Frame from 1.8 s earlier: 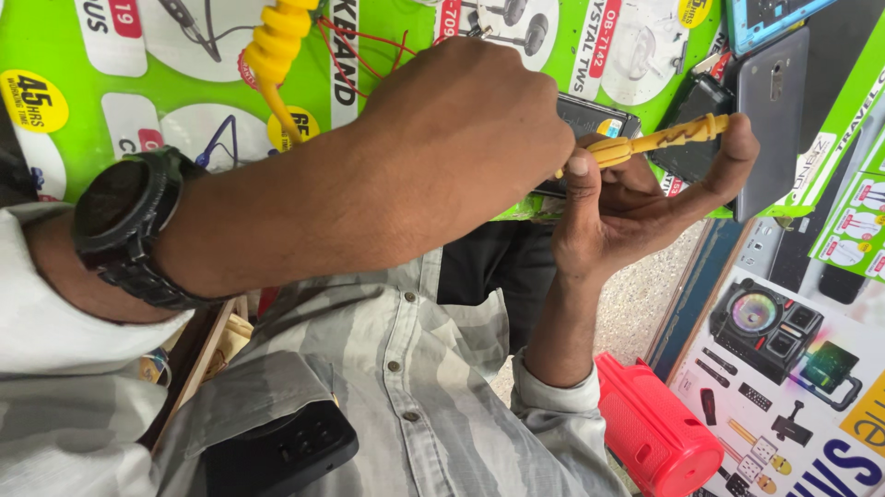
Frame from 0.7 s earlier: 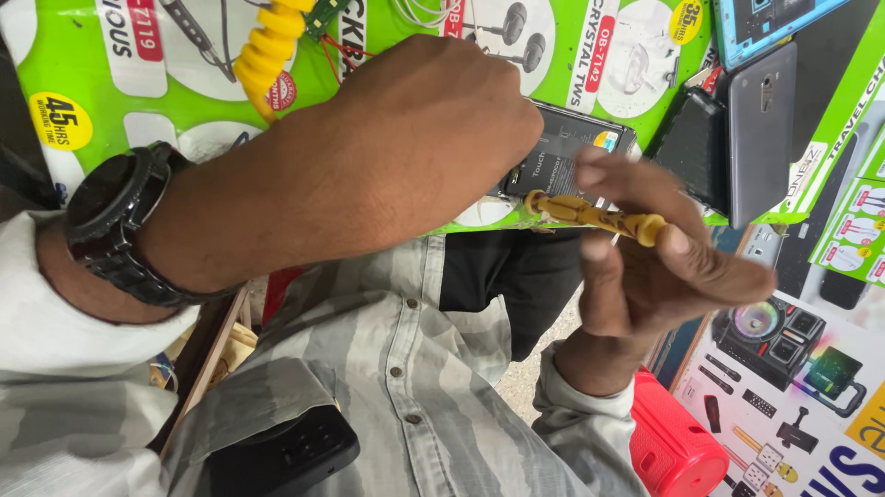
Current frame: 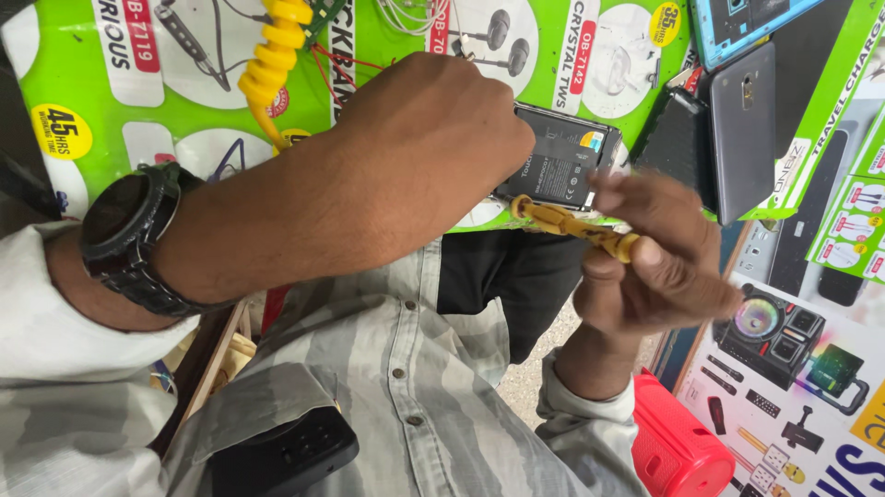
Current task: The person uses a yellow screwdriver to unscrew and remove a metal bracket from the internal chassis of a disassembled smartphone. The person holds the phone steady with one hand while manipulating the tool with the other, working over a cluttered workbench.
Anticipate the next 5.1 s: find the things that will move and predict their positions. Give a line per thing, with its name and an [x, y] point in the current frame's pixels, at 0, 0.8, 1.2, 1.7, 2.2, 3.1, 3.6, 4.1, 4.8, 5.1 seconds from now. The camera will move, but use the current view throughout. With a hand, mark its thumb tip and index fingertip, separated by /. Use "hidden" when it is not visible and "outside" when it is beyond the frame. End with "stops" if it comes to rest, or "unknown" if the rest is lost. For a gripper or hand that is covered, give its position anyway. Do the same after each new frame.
yellow screwdriver: [567, 225] [567, 224] [672, 121] [670, 127] [721, 253] [749, 287] [777, 279] [847, 178] [874, 119] [849, 107]
opened black smartphone with exposed battery: [536, 155] [536, 151] [546, 159] [566, 173] [697, 207] [720, 284] [668, 328] [541, 332] [561, 342] [584, 346]
left hand: [469, 170]/[464, 157] [460, 169]/[460, 160] [490, 168]/[489, 162] [678, 125]/outside [690, 180]/[723, 141] [684, 298]/[772, 277] [687, 386]/[815, 257] [615, 287]/[630, 242] [614, 351]/[649, 289] [638, 350]/[677, 282]
right hand: [597, 261]/[658, 247] [561, 245]/[630, 221] [575, 211]/[625, 108] [548, 222]/[629, 118] [578, 233]/[701, 184] [693, 293]/[708, 244] [741, 323]/[694, 280] [846, 168]/outside [844, 100]/outside [815, 85]/outside

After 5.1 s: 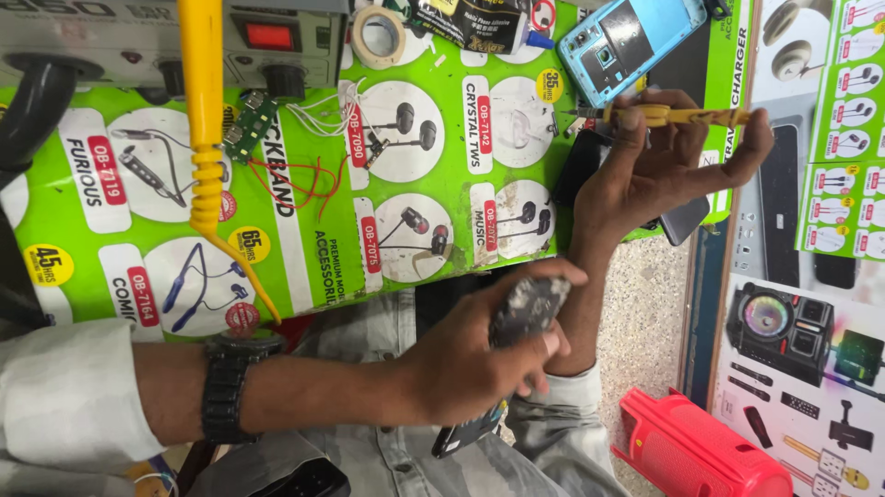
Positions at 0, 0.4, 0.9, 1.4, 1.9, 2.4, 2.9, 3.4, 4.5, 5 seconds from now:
yellow screwdriver: [666, 116] [658, 110] [661, 112] [619, 74] [613, 65] [592, 94] [601, 100] [668, 176] [617, 149] [612, 150]
opened black smartphone with exposed battery: [509, 352] [498, 335] [476, 280] [471, 274] [475, 271] [473, 274] [472, 271] [474, 287] [476, 255] [478, 255]
left hand: [550, 346]/[579, 281] [538, 321]/[568, 256] [513, 278]/[522, 202] [503, 264]/[519, 208] [503, 262]/[520, 208] [511, 250]/[525, 201] [510, 246]/[522, 203] [524, 243]/[537, 198] [433, 150]/[524, 164] [437, 154]/[527, 165]
right hand: [638, 105]/[764, 123] [622, 103]/[736, 110] [628, 105]/[743, 111] [552, 91]/[629, 32] [496, 110]/[674, 25] [549, 102]/[701, 75] [554, 99]/[703, 79] [653, 170]/[756, 182] [586, 145]/[691, 135] [578, 143]/[689, 135]

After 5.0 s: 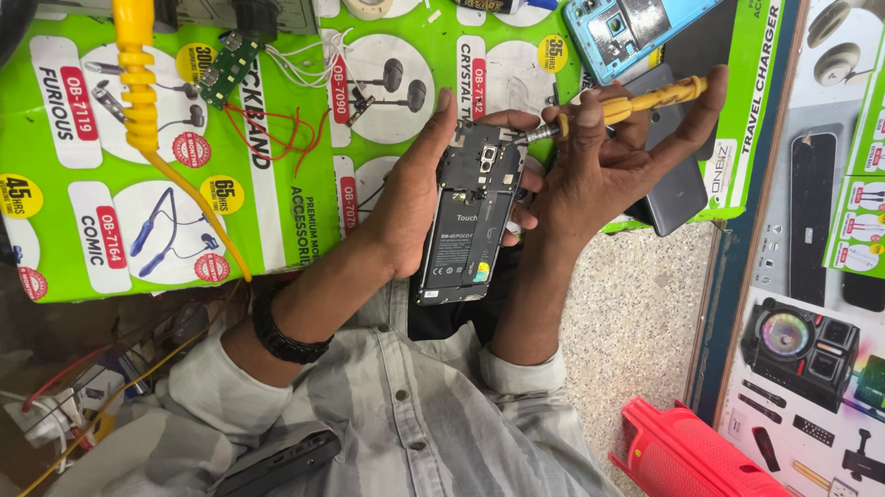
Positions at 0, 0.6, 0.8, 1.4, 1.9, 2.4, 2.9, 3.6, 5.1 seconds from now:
yellow screwdriver: [626, 106] [627, 102] [623, 102] [622, 104] [624, 111] [631, 117] [629, 119] [577, 138] [604, 149]
right hand: [589, 95]/[715, 93] [604, 106]/[711, 90] [590, 106]/[708, 86] [584, 102]/[710, 88] [578, 106]/[721, 103] [591, 110]/[731, 114] [581, 109]/[730, 113] [587, 148]/[663, 139] [617, 157]/[721, 157]

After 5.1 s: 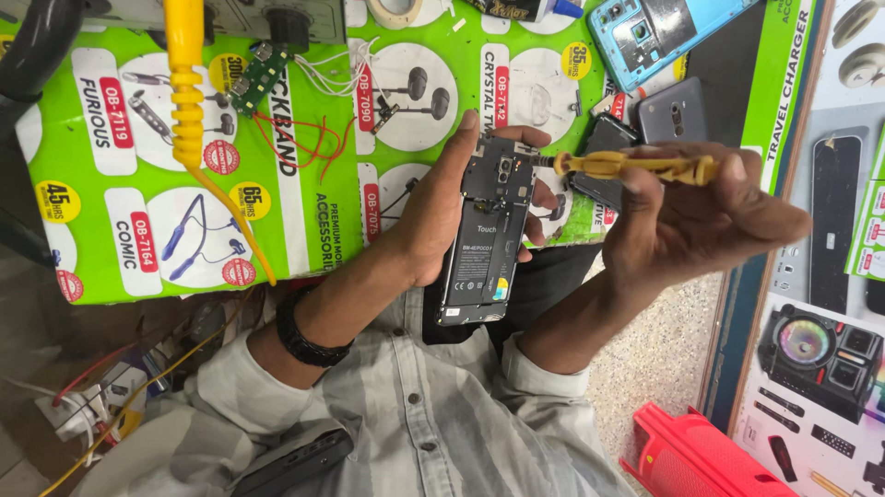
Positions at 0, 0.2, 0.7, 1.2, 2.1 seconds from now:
yellow screwdriver: [622, 164] [619, 172] [623, 188] [619, 185] [608, 188]
left hand: [463, 116]/[542, 145] [463, 116]/[542, 146] [520, 165]/[549, 153] [516, 163]/[547, 151] [465, 124]/[543, 145]
right hand: [636, 171]/[746, 175] [631, 176]/[739, 173] [672, 212]/[730, 213] [626, 190]/[716, 200] [589, 193]/[684, 201]

